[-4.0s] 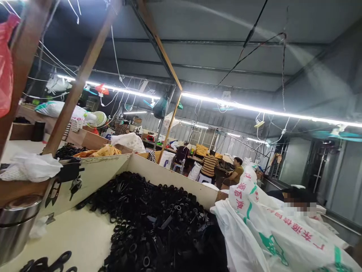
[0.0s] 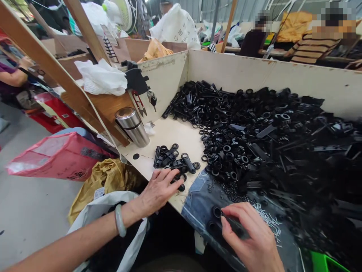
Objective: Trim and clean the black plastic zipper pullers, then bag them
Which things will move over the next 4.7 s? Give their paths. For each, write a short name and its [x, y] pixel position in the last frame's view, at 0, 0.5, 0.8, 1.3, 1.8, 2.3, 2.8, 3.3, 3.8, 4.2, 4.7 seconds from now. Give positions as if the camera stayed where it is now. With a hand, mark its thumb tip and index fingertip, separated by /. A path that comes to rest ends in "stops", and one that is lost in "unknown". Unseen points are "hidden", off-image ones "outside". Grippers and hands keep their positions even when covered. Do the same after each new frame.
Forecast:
black plastic puller with ring end: [174, 184] [214, 221] [215, 228] [213, 220] [208, 220] [207, 219] [206, 220] [202, 216] [201, 216] [196, 216] [190, 204]
left hand: [174, 187]/[182, 182] [225, 208]/[223, 207] [225, 230]/[224, 210] [221, 232]/[217, 203] [216, 225]/[218, 207] [209, 223]/[212, 210] [210, 226]/[212, 213] [207, 222]/[211, 208] [210, 220]/[213, 204] [201, 229]/[207, 200] [197, 211]/[198, 189]
right hand: [226, 217]/[225, 216] [244, 227]/[242, 230] [238, 229]/[236, 232] [225, 224]/[222, 225] [221, 227]/[213, 221] [218, 233]/[210, 223] [219, 236]/[208, 226] [218, 228]/[207, 221] [215, 224]/[208, 226] [210, 219]/[204, 223] [201, 203]/[201, 210]

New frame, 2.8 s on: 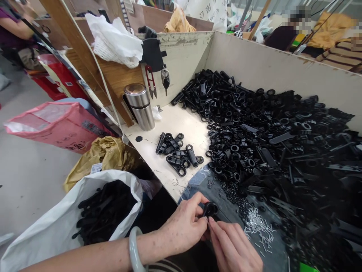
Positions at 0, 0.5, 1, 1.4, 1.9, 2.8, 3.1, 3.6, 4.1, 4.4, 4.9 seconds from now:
black plastic puller with ring end: [206, 215] [204, 211] [203, 211] [197, 210] [190, 196] [196, 207] [206, 200] [213, 201] [216, 197] [213, 203] [221, 210]
left hand: [206, 221]/[210, 208] [205, 217]/[210, 204] [208, 216]/[213, 201] [197, 221]/[207, 196] [195, 204]/[199, 183] [206, 204]/[202, 192] [215, 195]/[209, 188] [213, 205]/[218, 191] [220, 194]/[214, 177] [221, 199]/[213, 183] [211, 207]/[218, 188]
right hand: [215, 233]/[206, 221] [216, 225]/[206, 217] [215, 221]/[207, 222] [210, 215]/[202, 218] [200, 197]/[199, 204] [260, 197]/[248, 188] [259, 192]/[254, 185] [278, 198]/[282, 192] [232, 214]/[231, 209] [233, 220]/[229, 207] [222, 220]/[208, 225]

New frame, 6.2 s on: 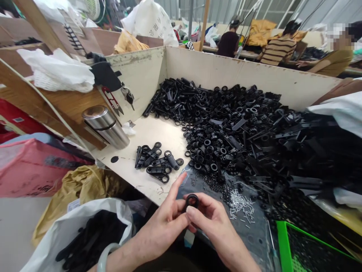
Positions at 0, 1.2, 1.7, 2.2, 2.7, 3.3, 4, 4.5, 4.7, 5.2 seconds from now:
black plastic puller with ring end: [191, 209] [190, 212] [190, 213] [192, 211] [192, 204] [193, 207] [191, 211] [189, 217] [189, 217] [192, 217]
left hand: [194, 211]/[183, 174] [189, 208]/[192, 203] [192, 205]/[195, 197] [191, 217]/[193, 193] [190, 210]/[195, 190] [190, 217]/[198, 196] [190, 221]/[198, 206] [191, 228]/[196, 203] [197, 231]/[196, 212] [202, 227]/[199, 219]
right hand: [186, 208]/[183, 204] [185, 218]/[186, 231] [190, 213]/[189, 219] [193, 208]/[192, 215] [194, 205]/[195, 192] [193, 208]/[191, 197] [190, 213]/[188, 201] [189, 216]/[184, 203] [189, 216]/[184, 204] [190, 221]/[186, 207]

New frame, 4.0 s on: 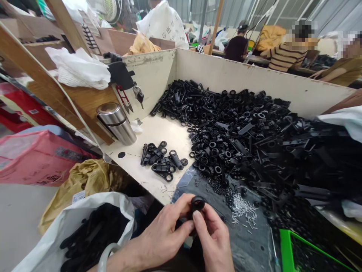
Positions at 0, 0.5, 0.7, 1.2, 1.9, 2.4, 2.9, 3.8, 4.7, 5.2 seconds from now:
black plastic puller with ring end: [195, 211] [194, 216] [194, 216] [197, 217] [197, 214] [198, 214] [198, 219] [202, 228] [206, 242] [190, 222]
left hand: [195, 221]/[203, 206] [196, 227]/[200, 203] [201, 231]/[201, 212] [207, 226]/[203, 219] [200, 217]/[204, 197] [198, 219]/[207, 195] [194, 224]/[202, 202] [194, 242]/[201, 209] [195, 250]/[207, 226] [198, 238]/[192, 207]
right hand: [195, 212]/[192, 201] [193, 215]/[189, 202] [194, 215]/[188, 204] [194, 220]/[190, 207] [198, 210]/[192, 201] [199, 212]/[194, 203] [198, 217]/[194, 209] [200, 228]/[191, 229] [202, 246]/[191, 242] unknown

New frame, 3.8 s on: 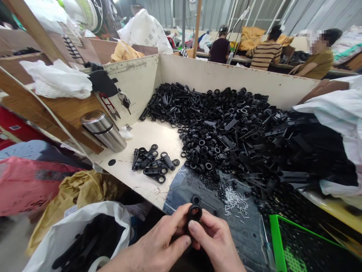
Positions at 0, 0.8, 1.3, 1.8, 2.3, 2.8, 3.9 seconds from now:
black plastic puller with ring end: [193, 222] [195, 235] [177, 216] [179, 204] [180, 205] [180, 203] [182, 208]
left hand: [185, 237]/[192, 204] [186, 244]/[197, 220] [182, 230]/[180, 203] [180, 202]/[180, 187] [172, 191]/[178, 190] [173, 188]/[176, 189] [175, 192]/[175, 191]
right hand: [190, 222]/[182, 225] [190, 238]/[181, 236] unknown

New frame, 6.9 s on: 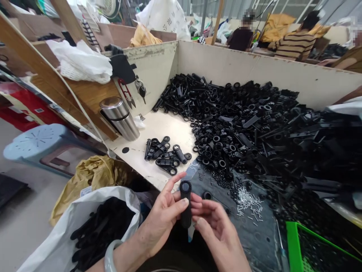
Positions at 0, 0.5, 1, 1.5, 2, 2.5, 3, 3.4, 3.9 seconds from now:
black plastic puller with ring end: [186, 204] [190, 192] [224, 193] [225, 194] [218, 194] [221, 196] [219, 195] [223, 197] [224, 199]
left hand: [191, 198]/[186, 174] [195, 190]/[187, 176] [208, 196]/[211, 190] [215, 210]/[224, 203] [215, 209]/[224, 201] [217, 203]/[225, 200] [219, 204]/[228, 200] stops
right hand: [197, 216]/[197, 203] [193, 204]/[187, 192] [234, 202]/[232, 197] [236, 201]/[232, 202] [228, 201]/[223, 205] [257, 190]/[253, 187] [247, 198]/[242, 191] [234, 202]/[228, 199] [231, 202]/[228, 204]

